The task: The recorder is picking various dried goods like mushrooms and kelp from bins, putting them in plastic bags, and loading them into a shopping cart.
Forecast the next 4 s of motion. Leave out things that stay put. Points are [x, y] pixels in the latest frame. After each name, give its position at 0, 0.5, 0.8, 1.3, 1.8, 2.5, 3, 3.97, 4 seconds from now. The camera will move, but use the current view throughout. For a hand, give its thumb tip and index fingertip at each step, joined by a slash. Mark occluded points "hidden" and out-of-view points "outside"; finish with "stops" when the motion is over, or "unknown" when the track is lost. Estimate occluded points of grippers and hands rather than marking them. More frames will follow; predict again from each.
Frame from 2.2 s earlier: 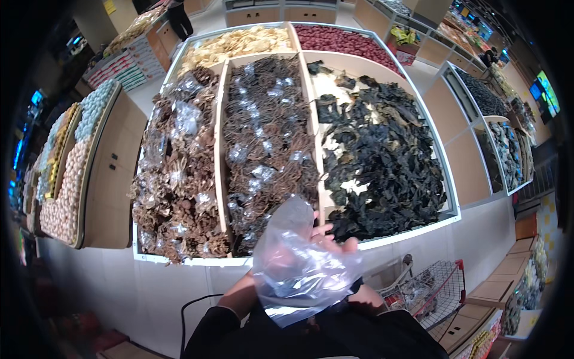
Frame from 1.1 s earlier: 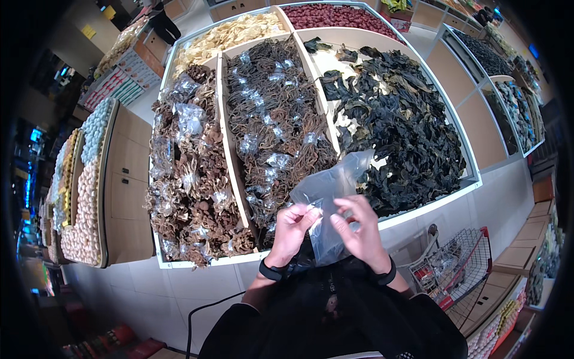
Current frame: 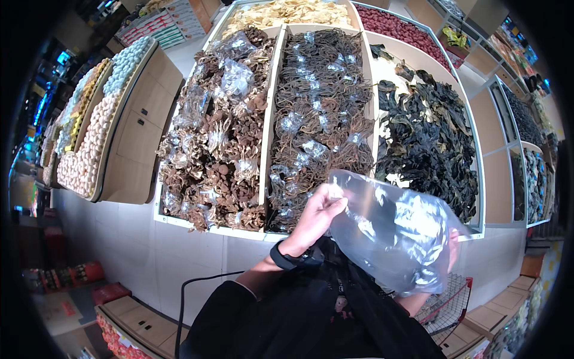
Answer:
clear plastic bag: [395, 232] [421, 204] [384, 204] [380, 201] [375, 198] [374, 209] [234, 205] [248, 206] [258, 205]
left hand: [344, 201]/[342, 191] [392, 244]/[396, 224] [357, 207]/[358, 198] [369, 217]/[372, 216] [371, 217]/[369, 220] [339, 211]/[345, 210] [141, 218]/[149, 203] [217, 190]/[178, 168] [209, 190]/[190, 166]
right hand: [455, 226]/[446, 226] [391, 236]/[398, 216] [358, 245]/[369, 216] [361, 228]/[367, 212] [379, 219]/[375, 219] [390, 237]/[386, 240] [327, 208]/[323, 203] [362, 187]/[353, 177] [370, 188]/[358, 179]

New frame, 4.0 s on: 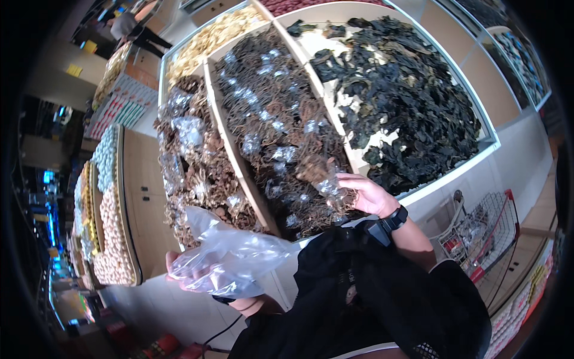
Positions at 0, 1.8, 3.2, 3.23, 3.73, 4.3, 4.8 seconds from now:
clear plastic bag: [233, 256] [296, 186] [363, 153] [364, 153] [320, 202] [314, 221] [334, 224]
bundle of dried brown stalks: [326, 185] [364, 199] [377, 191] [377, 192] hidden hidden [328, 217]
left hand: [188, 267]/[173, 251] [354, 214]/[357, 209] [384, 228]/[387, 233] [382, 228]/[384, 233] [386, 219]/[389, 223] [378, 239]/[377, 244] [366, 226]/[366, 232]
right hand: [341, 180]/[327, 177] [364, 194]/[357, 171] [374, 195]/[375, 167] [372, 198]/[375, 169] [372, 210]/[366, 194] [363, 251]/[353, 236] [345, 245]/[342, 222]

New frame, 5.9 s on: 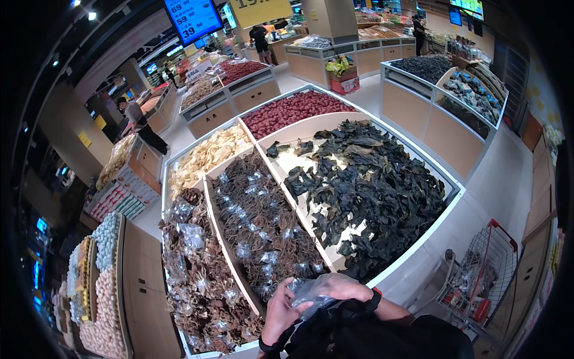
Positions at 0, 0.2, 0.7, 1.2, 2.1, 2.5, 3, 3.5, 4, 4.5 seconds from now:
clear plastic bag: [309, 294] [304, 296] [316, 294] [303, 305] [314, 300] [316, 291] [299, 300] [288, 308] [289, 315] [297, 300]
bundle of dried brown stalks: [307, 293] [304, 296] [303, 290] [293, 301] [301, 295] [303, 285] [297, 300] [291, 310] [288, 316] [296, 305]
bundle of dried brown stalks: [243, 251] [243, 251] [243, 251] [243, 251] [243, 251] [243, 251] [243, 251] [243, 251] [238, 257] [277, 228]
left hand: [308, 303]/[295, 285] [286, 301]/[277, 294] [305, 304]/[309, 295] [307, 309]/[309, 308] [339, 321]/[347, 314] [339, 323]/[345, 319] [283, 311]/[289, 311] [280, 316]/[288, 316] [269, 312]/[276, 313] [268, 294]/[273, 296]
right hand: [318, 298]/[315, 294] [313, 288]/[312, 281] [315, 279]/[317, 284] [309, 304]/[308, 291] [309, 299]/[308, 282] [315, 270]/[311, 280] [304, 317]/[302, 313] [244, 252]/[235, 246] [249, 256]/[234, 253] [279, 210]/[270, 223]

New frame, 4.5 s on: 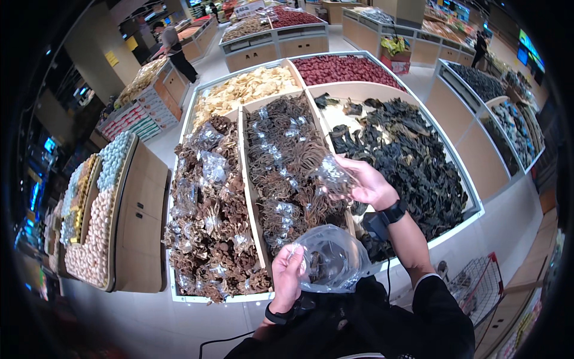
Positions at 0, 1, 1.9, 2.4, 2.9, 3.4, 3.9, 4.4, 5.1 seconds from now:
clear plastic bag: [330, 258] [337, 255] [307, 264] [306, 283] [319, 257] [331, 256] [329, 245] [313, 240] [323, 246]
bundle of dried brown stalks: [330, 172] [329, 266] [314, 269] [310, 281] hidden hidden hidden hidden [334, 255]
left hand: [299, 245]/[304, 248] [313, 248]/[321, 242] [286, 257]/[278, 234] [282, 274]/[285, 240] [252, 267]/[260, 258] [270, 278]/[282, 269] [265, 270]/[267, 246] [271, 283]/[248, 231] [312, 253]/[313, 249]
right hand: [339, 154]/[325, 164] [339, 250]/[328, 247] [344, 235]/[333, 230] [336, 263]/[322, 246] [372, 248]/[360, 226] [374, 242]/[366, 220] [384, 232]/[389, 199] [343, 237]/[334, 238] [332, 275]/[334, 236]

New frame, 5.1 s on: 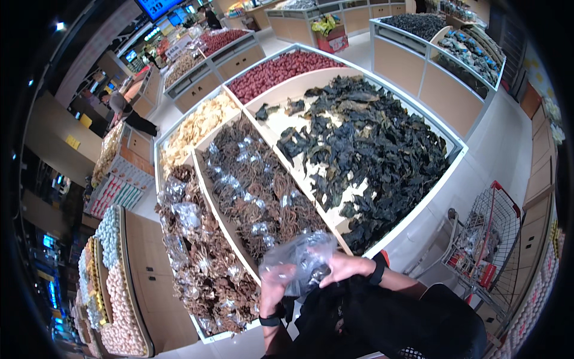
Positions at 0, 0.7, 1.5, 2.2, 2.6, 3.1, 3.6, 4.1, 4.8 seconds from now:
clear plastic bag: [300, 260] [345, 241] [326, 277] [332, 282] [303, 254] [334, 251] [333, 244] [277, 225] [340, 264]
left hand: [292, 271]/[292, 266] [332, 273]/[318, 240] [334, 280]/[336, 271] [313, 253]/[346, 255] [299, 244]/[316, 236] [348, 264]/[353, 257] [290, 248]/[328, 246] [275, 246]/[304, 223] [319, 264]/[313, 250]
right hand: [320, 283]/[308, 246] [340, 254]/[334, 233] [328, 286]/[313, 262] [327, 304]/[313, 289] [368, 280]/[337, 275] [348, 232]/[320, 232] [323, 265]/[311, 268] [318, 265]/[311, 275] [317, 250]/[314, 250]

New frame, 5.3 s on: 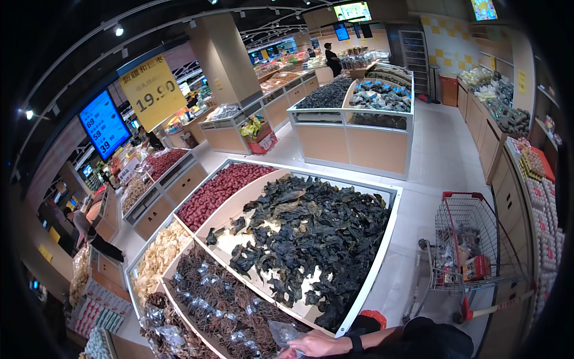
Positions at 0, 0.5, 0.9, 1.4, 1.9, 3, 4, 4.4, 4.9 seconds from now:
clear plastic bag: [287, 336] [287, 331] [272, 331] [266, 338] [271, 355] outside [298, 358] [295, 354] [308, 351]
bundle of dried brown stalks: hidden hidden [269, 331] [262, 339] [268, 357] outside hidden hidden hidden
left hand: [289, 352]/[290, 352] [275, 353]/[281, 349] [251, 358]/[267, 338] [259, 354]/[273, 324] [289, 358]/[287, 333] [302, 358]/[306, 348] outside/[305, 355] outside/[292, 357] outside
right hand: [296, 346]/[289, 342] [297, 331]/[296, 329] [292, 338]/[288, 335] [292, 342]/[294, 340] [302, 345]/[298, 336] [308, 350]/[313, 349] outside/[301, 355] outside/[292, 351] [319, 352]/[306, 345]

